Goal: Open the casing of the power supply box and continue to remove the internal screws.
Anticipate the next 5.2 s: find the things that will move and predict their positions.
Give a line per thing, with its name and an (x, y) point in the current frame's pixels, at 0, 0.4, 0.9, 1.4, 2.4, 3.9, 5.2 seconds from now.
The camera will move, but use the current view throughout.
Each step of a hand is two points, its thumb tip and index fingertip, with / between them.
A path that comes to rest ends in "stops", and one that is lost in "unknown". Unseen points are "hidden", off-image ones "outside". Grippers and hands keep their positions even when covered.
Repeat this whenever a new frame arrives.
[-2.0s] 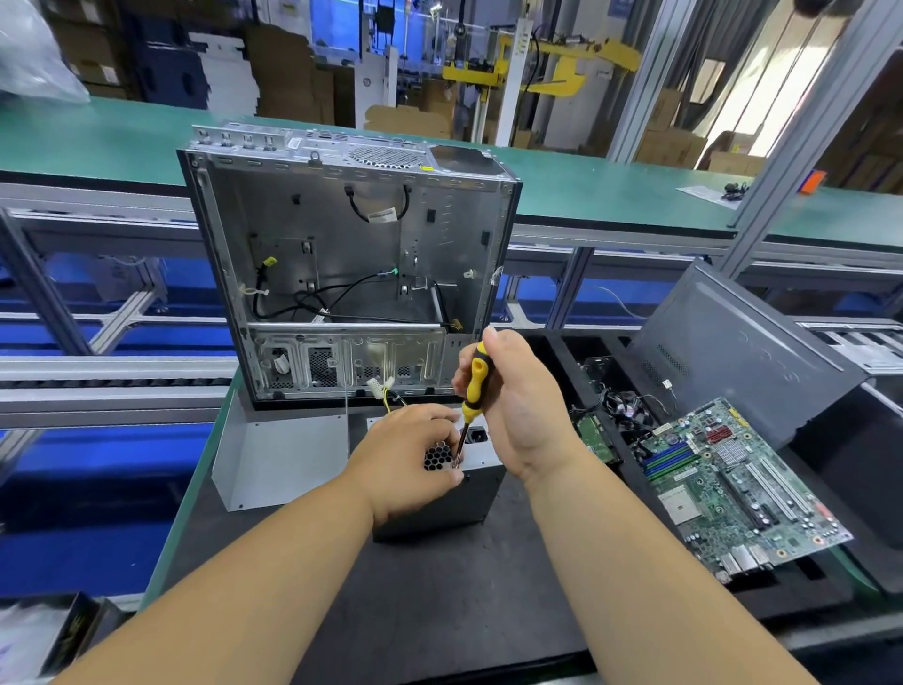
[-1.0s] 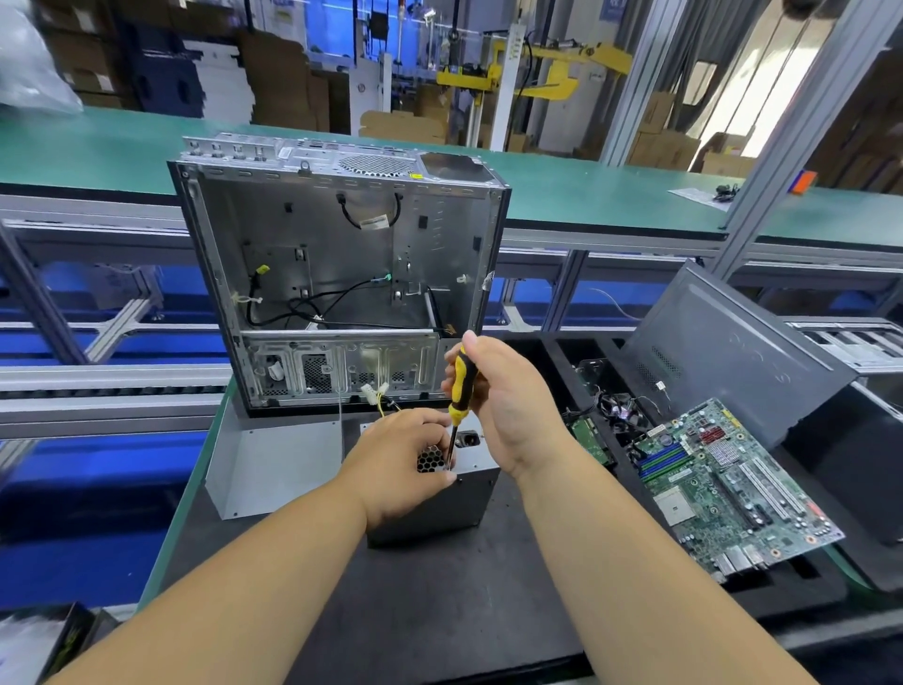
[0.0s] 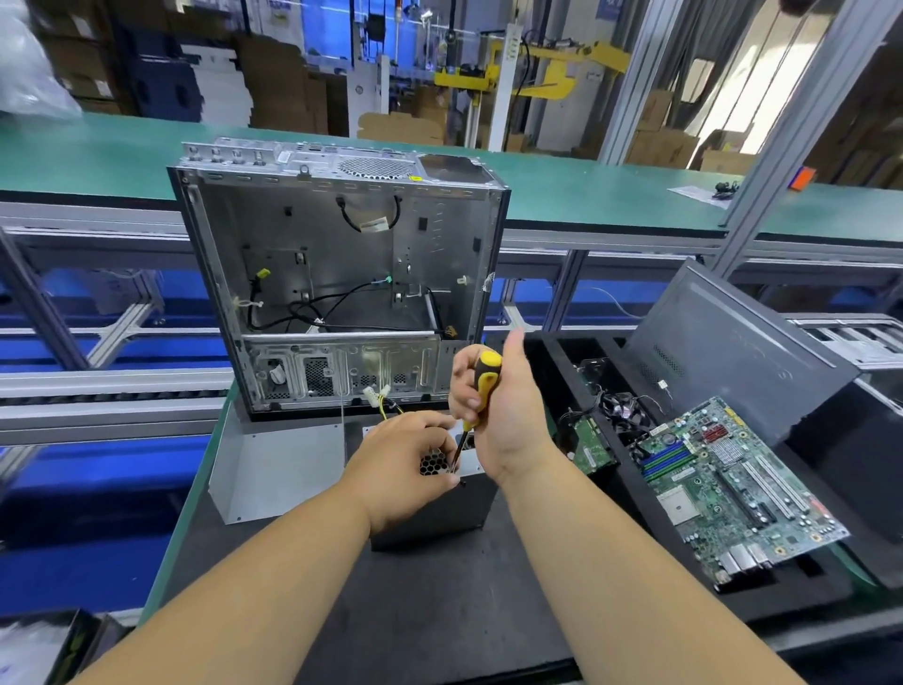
yellow and black screwdriver: (478, 398) (465, 391) (475, 392) (521, 360) (514, 373) (497, 368) (390, 415)
grey metal power supply box: (440, 494) (442, 494) (442, 491) (439, 482) (439, 482) (439, 482) (421, 483)
left hand: (459, 477)/(447, 473) (458, 473)/(451, 464) (458, 475)/(452, 470) (442, 422)/(449, 419) (489, 394)/(504, 371) (432, 410)/(448, 393) (390, 494)/(381, 473)
right hand: (507, 323)/(458, 376) (471, 330)/(446, 376) (464, 344)/(457, 376) (519, 317)/(508, 333) (499, 388)/(500, 386) (476, 371)/(498, 383) (376, 362)/(368, 390)

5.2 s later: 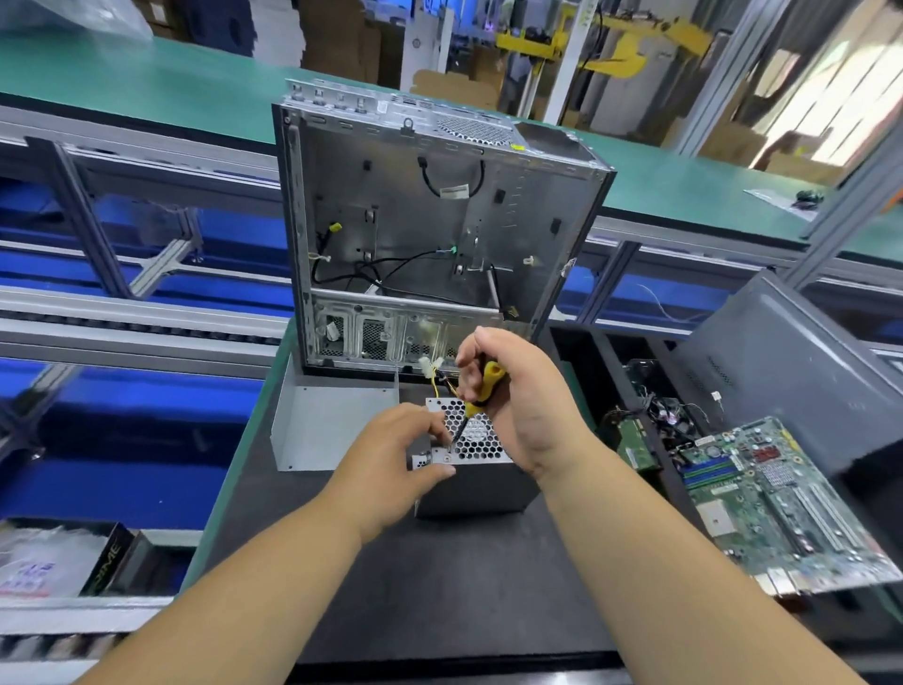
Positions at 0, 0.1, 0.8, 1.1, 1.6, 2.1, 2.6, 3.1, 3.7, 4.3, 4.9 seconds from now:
left hand: (453, 468)/(450, 448) (453, 467)/(450, 448) (452, 469)/(441, 458) (451, 466)/(444, 454) (453, 466)/(444, 456) (448, 465)/(452, 454) (448, 466)/(447, 457) (451, 472)/(448, 451) (441, 447)/(438, 462) (440, 440)/(424, 447) (440, 443)/(421, 457)
right hand: (474, 338)/(461, 365) (473, 342)/(460, 369) (469, 354)/(455, 377) (470, 357)/(455, 377) (485, 334)/(464, 369) (518, 317)/(487, 367) (481, 323)/(481, 355) (500, 312)/(468, 355) (500, 331)/(493, 361) (495, 333)/(485, 357) (488, 328)/(475, 357)

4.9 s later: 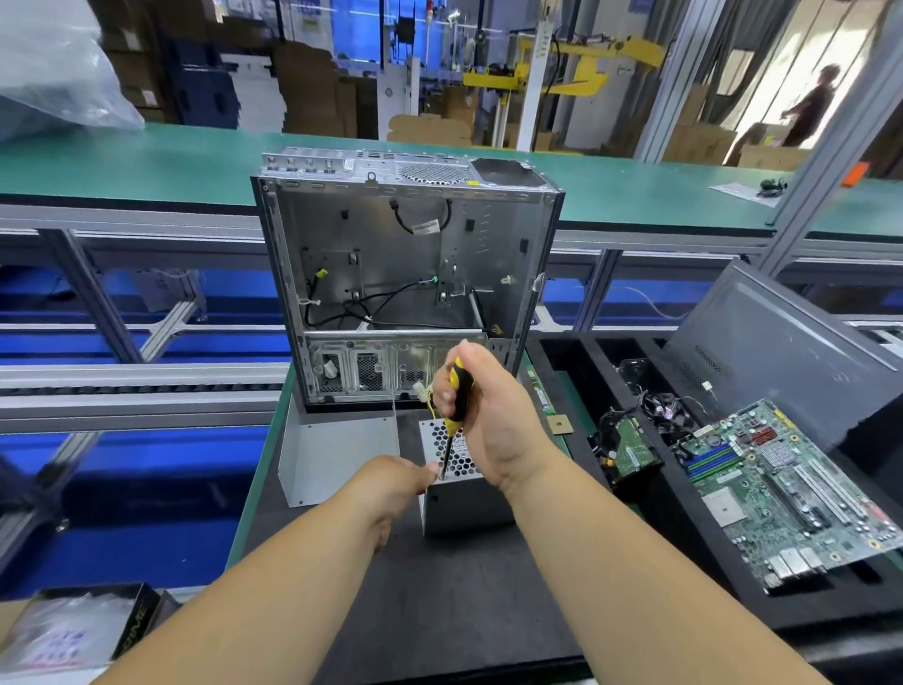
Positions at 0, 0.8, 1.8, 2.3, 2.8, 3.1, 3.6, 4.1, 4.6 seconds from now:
left hand: (436, 460)/(421, 476) (434, 464)/(420, 484) (432, 451)/(422, 469) (451, 487)/(452, 464) (449, 479)/(446, 476) stops
right hand: (458, 346)/(449, 374) (464, 358)/(460, 384) (479, 330)/(433, 377) (469, 352)/(463, 382) (471, 344)/(442, 369) (459, 346)/(444, 371) (450, 347)/(444, 377) (469, 338)/(432, 377) (435, 360)/(434, 375)

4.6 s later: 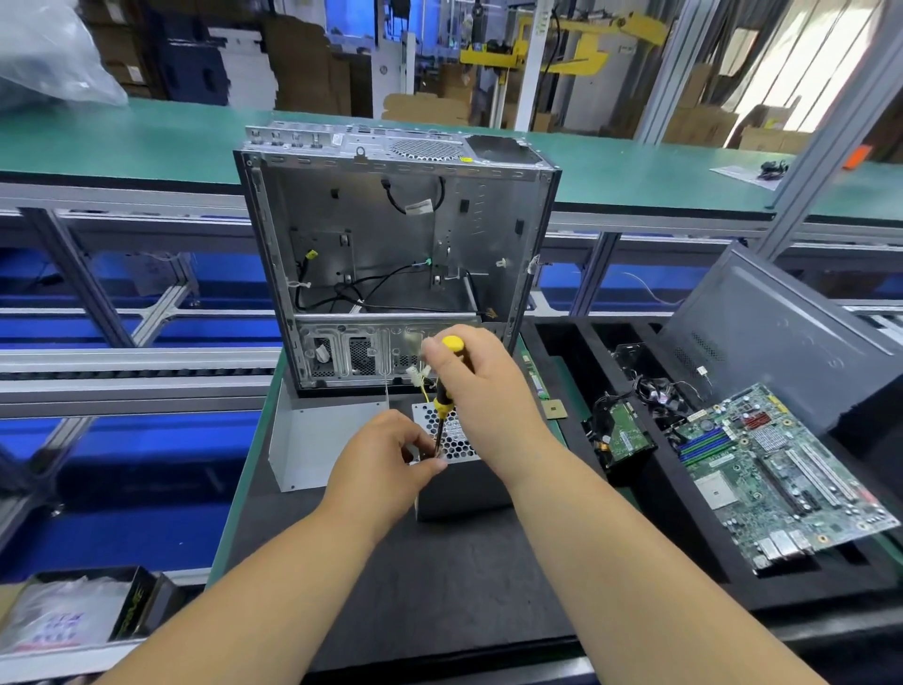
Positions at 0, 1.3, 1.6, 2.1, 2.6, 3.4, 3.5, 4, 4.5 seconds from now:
yellow and black screwdriver: (446, 387) (537, 310) (563, 341) (584, 348) (545, 393) (613, 360) (626, 376) (615, 464) (594, 463)
grey metal power supply box: (460, 465) (479, 455) (479, 455) (479, 455) (471, 450) (474, 452) (481, 450) (498, 449) (476, 450)
left hand: (444, 458)/(432, 457) (442, 391)/(455, 390) (500, 363)/(498, 360) (500, 369)/(509, 359) (434, 401)/(435, 383) (440, 392)/(417, 373) (454, 390)/(438, 366) (497, 421)/(498, 393) (440, 413)/(419, 380)
right hand: (425, 343)/(424, 359) (502, 334)/(497, 297) (502, 369)/(502, 358) (531, 378)/(537, 373) (534, 415)/(540, 413) (578, 364)/(587, 376) (590, 379)/(594, 385) (596, 486)/(612, 475) (582, 468)/(602, 470)

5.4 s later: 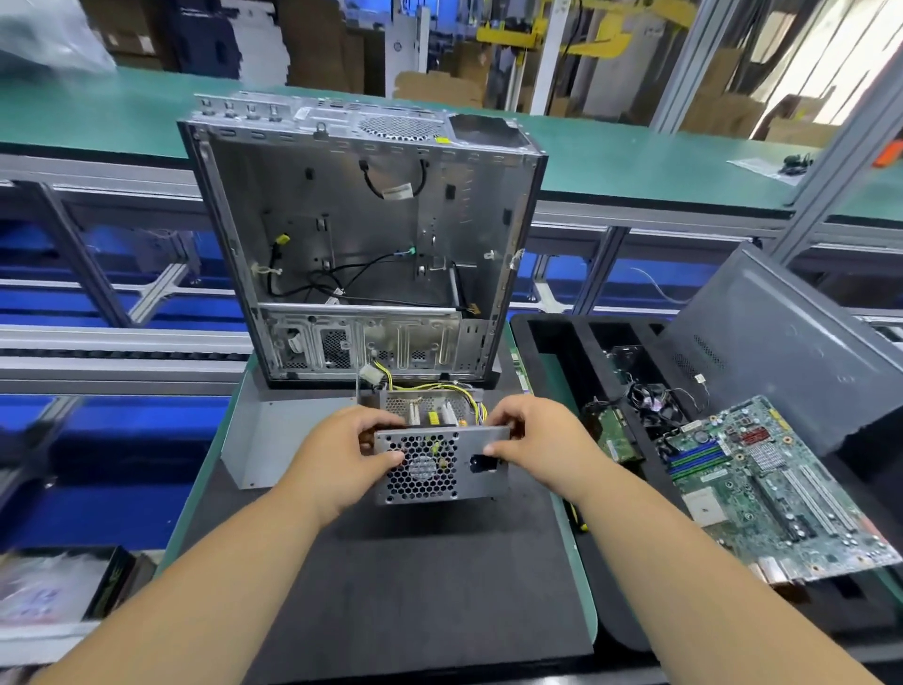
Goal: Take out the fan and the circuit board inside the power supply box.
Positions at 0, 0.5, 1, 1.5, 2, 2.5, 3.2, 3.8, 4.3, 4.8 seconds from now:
grey metal power supply box: (439, 449) (434, 472) (424, 473) (420, 470) (424, 475) (427, 501) stops
black cooling fan: (422, 465) (424, 501) (415, 497) (420, 495) (423, 495) (411, 489) (425, 446) (454, 438) (437, 457) (437, 460)
left hand: (404, 457)/(411, 425) (399, 529)/(408, 498) (381, 480)/(388, 474) (393, 489)/(398, 495) (398, 484)/(402, 490) (403, 504)/(395, 483) (411, 405)/(412, 400) (442, 388)/(442, 397) (434, 398)/(436, 416) (440, 418)/(432, 431)
right hand: (484, 454)/(491, 438) (475, 511)/(488, 508) (442, 479)/(443, 485) (446, 476)/(441, 483) (448, 479)/(445, 484) (430, 468)/(424, 472) (442, 435)/(443, 412) (490, 508)/(500, 498) (490, 512)/(489, 514) (482, 507)/(494, 507)

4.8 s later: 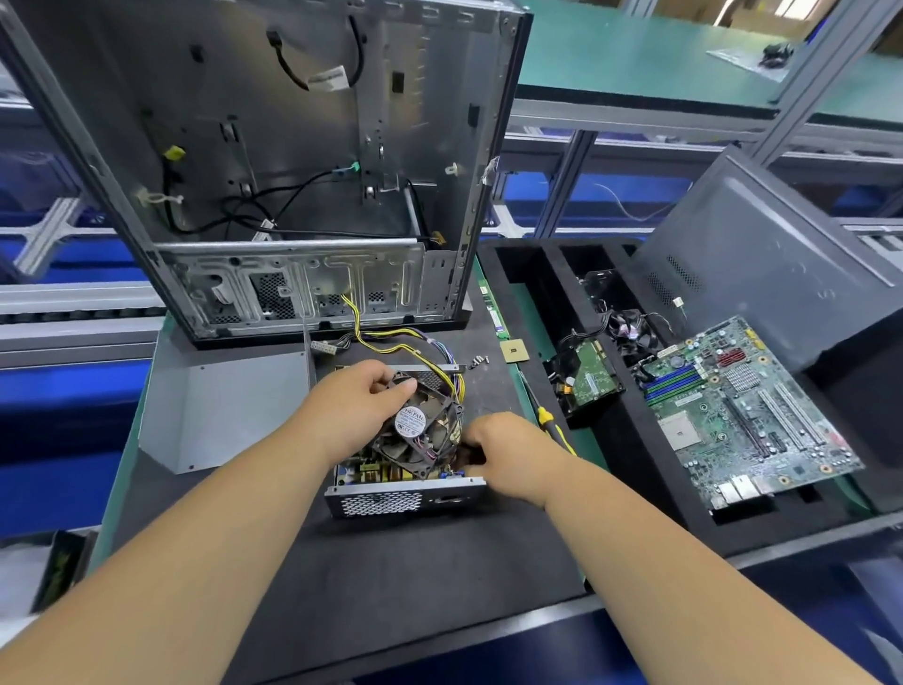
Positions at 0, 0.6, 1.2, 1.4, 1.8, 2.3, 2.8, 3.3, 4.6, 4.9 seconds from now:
grey metal power supply box: (399, 462) (399, 462) (399, 462) (399, 462) (399, 462) (399, 462) (399, 462) (399, 462) (401, 453) (380, 445)
black cooling fan: (411, 421) (408, 421) (410, 426) (410, 428) (409, 427) (415, 410) (509, 358) (642, 309) (642, 280) (655, 304)
left hand: (410, 374)/(401, 387) (415, 381)/(401, 391) (418, 388)/(402, 394) (419, 392)/(402, 396) (419, 392)/(401, 393) (412, 366)/(405, 374) (483, 316)/(468, 341) (571, 276)/(554, 302) (467, 334)/(487, 334) (391, 355)/(411, 350)
right hand: (463, 463)/(477, 462) (472, 456)/(487, 454) (467, 458)/(483, 459) (468, 459)/(486, 461) (470, 459)/(481, 463) (488, 404)/(492, 408) (500, 408)/(508, 300) (603, 360)/(594, 279) (606, 302)/(630, 291) (515, 312)/(514, 298)

